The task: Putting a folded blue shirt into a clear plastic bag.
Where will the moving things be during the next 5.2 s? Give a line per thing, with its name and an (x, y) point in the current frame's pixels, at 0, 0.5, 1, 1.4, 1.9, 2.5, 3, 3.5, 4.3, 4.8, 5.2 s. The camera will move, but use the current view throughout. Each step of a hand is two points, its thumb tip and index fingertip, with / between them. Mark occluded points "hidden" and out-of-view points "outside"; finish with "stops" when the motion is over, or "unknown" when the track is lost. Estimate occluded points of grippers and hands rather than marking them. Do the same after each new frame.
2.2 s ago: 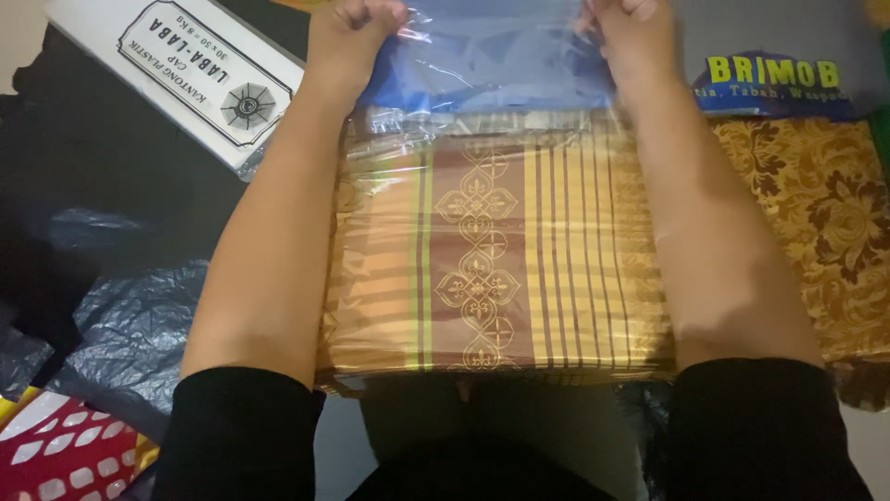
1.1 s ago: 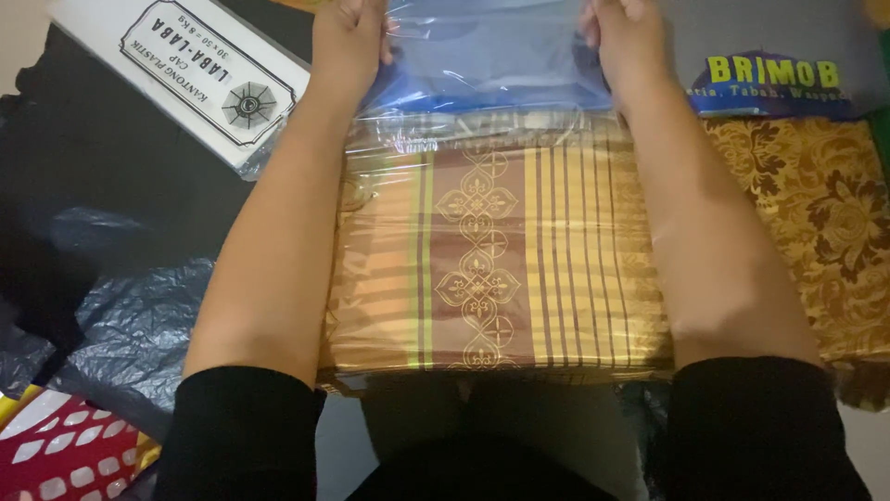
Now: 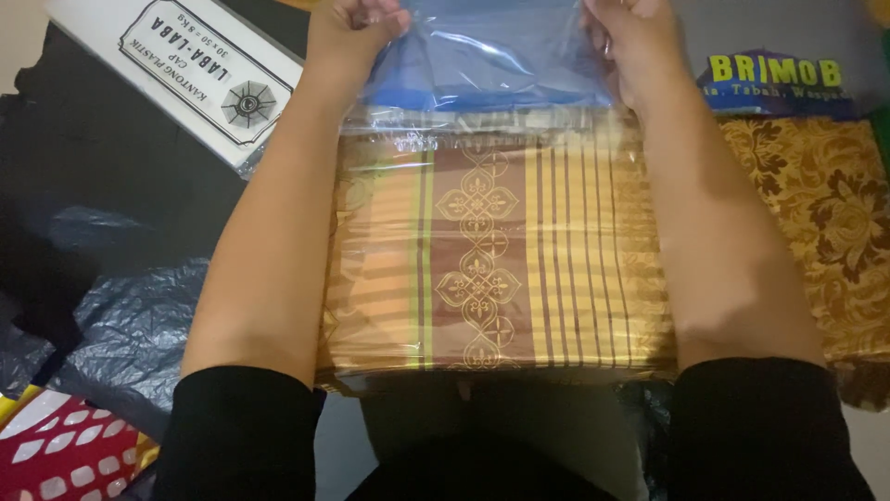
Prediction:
left hand: (403, 19)/(397, 14) (394, 8)/(397, 6) (389, 4)/(389, 12) (397, 13)/(393, 12) (386, 9)/(395, 20) (381, 9)/(391, 16) (392, 8)/(388, 14) (403, 24)/(391, 3) (400, 25)/(395, 6) (389, 42)/(398, 8) (389, 3)/outside
right hand: outside outside/(607, 18) outside/(616, 1) outside/(600, 4) outside/(599, 17) outside/(602, 14) outside outside (581, 4)/outside (586, 20)/(582, 2) outside

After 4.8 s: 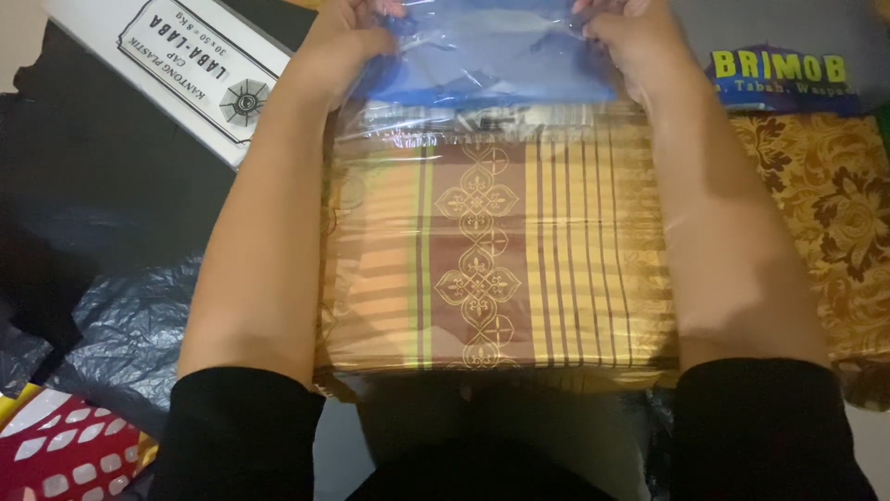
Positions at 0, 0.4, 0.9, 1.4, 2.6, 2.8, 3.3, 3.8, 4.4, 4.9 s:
left hand: (390, 47)/(399, 14) (390, 10)/outside (402, 50)/outside (401, 37)/(398, 6) (404, 19)/(395, 24) (390, 1)/(402, 30) (406, 42)/(398, 26) (400, 25)/(402, 18) (409, 32)/(388, 21) (394, 18)/outside
right hand: (585, 23)/(581, 6) outside (575, 7)/(576, 2) (576, 8)/(579, 7) outside/(578, 7) outside/(572, 12) (557, 20)/(588, 33) (586, 4)/(577, 9) (574, 12)/(589, 15) (585, 0)/(582, 2)

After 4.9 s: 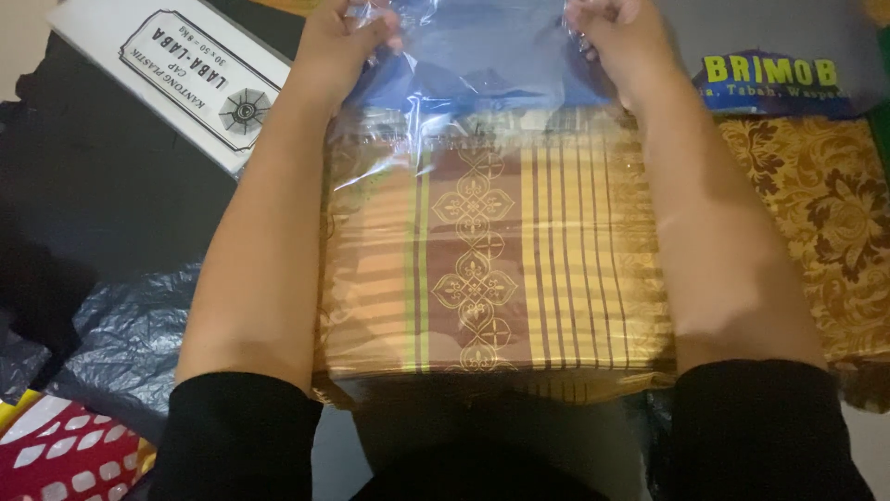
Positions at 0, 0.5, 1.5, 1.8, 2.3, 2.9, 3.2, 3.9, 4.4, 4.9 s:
left hand: (390, 28)/(387, 6) (374, 8)/(382, 11) outside/(354, 12) outside/(356, 5) outside outside/(348, 11) outside/(338, 10) (363, 7)/(368, 4) outside/(364, 6) outside/(357, 6)
right hand: (576, 11)/(574, 13) outside/(599, 13) outside outside outside/(602, 14) outside outside outside outside outside/(616, 0)

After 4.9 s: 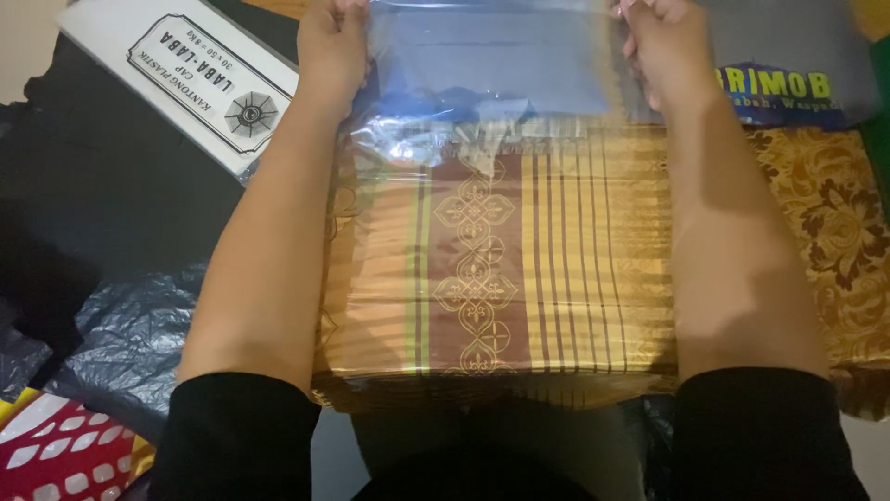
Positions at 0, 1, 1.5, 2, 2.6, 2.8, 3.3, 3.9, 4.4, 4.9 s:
left hand: (356, 3)/(364, 16) (364, 12)/(373, 12) (368, 13)/(374, 7) (364, 8)/(373, 6) (366, 12)/(376, 10) (365, 4)/(373, 23) (381, 23)/(381, 18) (365, 7)/(372, 20) outside/(371, 15) outside/(370, 13)

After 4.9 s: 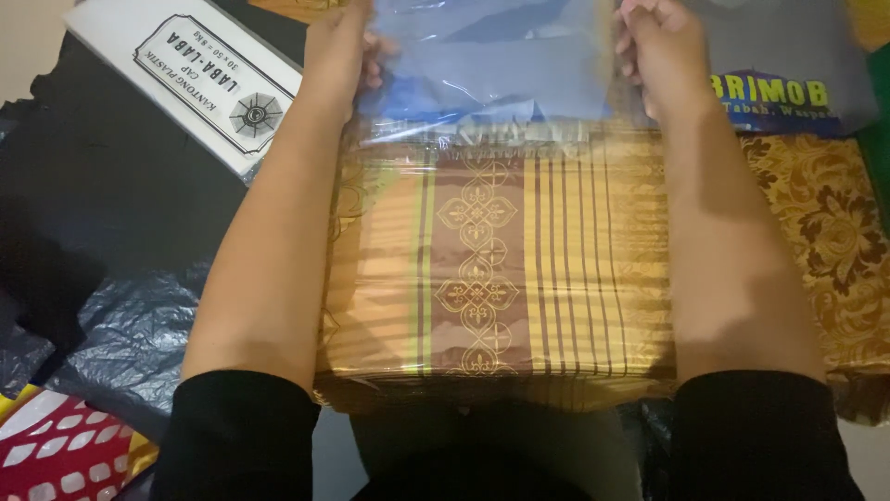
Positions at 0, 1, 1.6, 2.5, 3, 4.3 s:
left hand: outside/(374, 18) (377, 23)/(373, 33) (369, 16)/(373, 36) (368, 16)/(376, 29) (370, 19)/(374, 22) (379, 22)/(377, 30)

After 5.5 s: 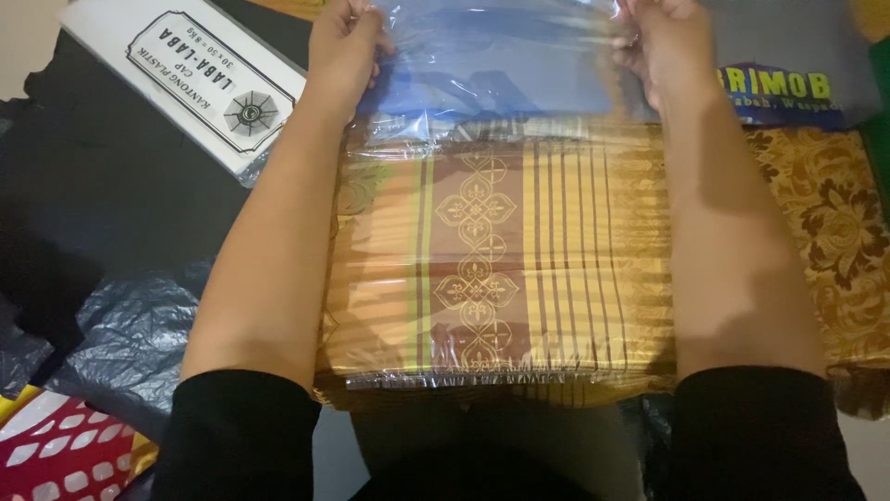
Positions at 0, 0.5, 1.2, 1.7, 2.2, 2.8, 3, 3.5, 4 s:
left hand: (372, 14)/(380, 20) (375, 16)/(377, 19) (377, 20)/(379, 24) (376, 13)/(381, 25) (365, 9)/(371, 7) (361, 5)/(369, 2) (362, 8)/outside (365, 6)/(371, 3) (369, 3)/(374, 20)
right hand: outside/(624, 0) (636, 1)/outside outside (626, 0)/(617, 2) outside (629, 6)/outside outside (618, 22)/(614, 1) outside/(615, 6)

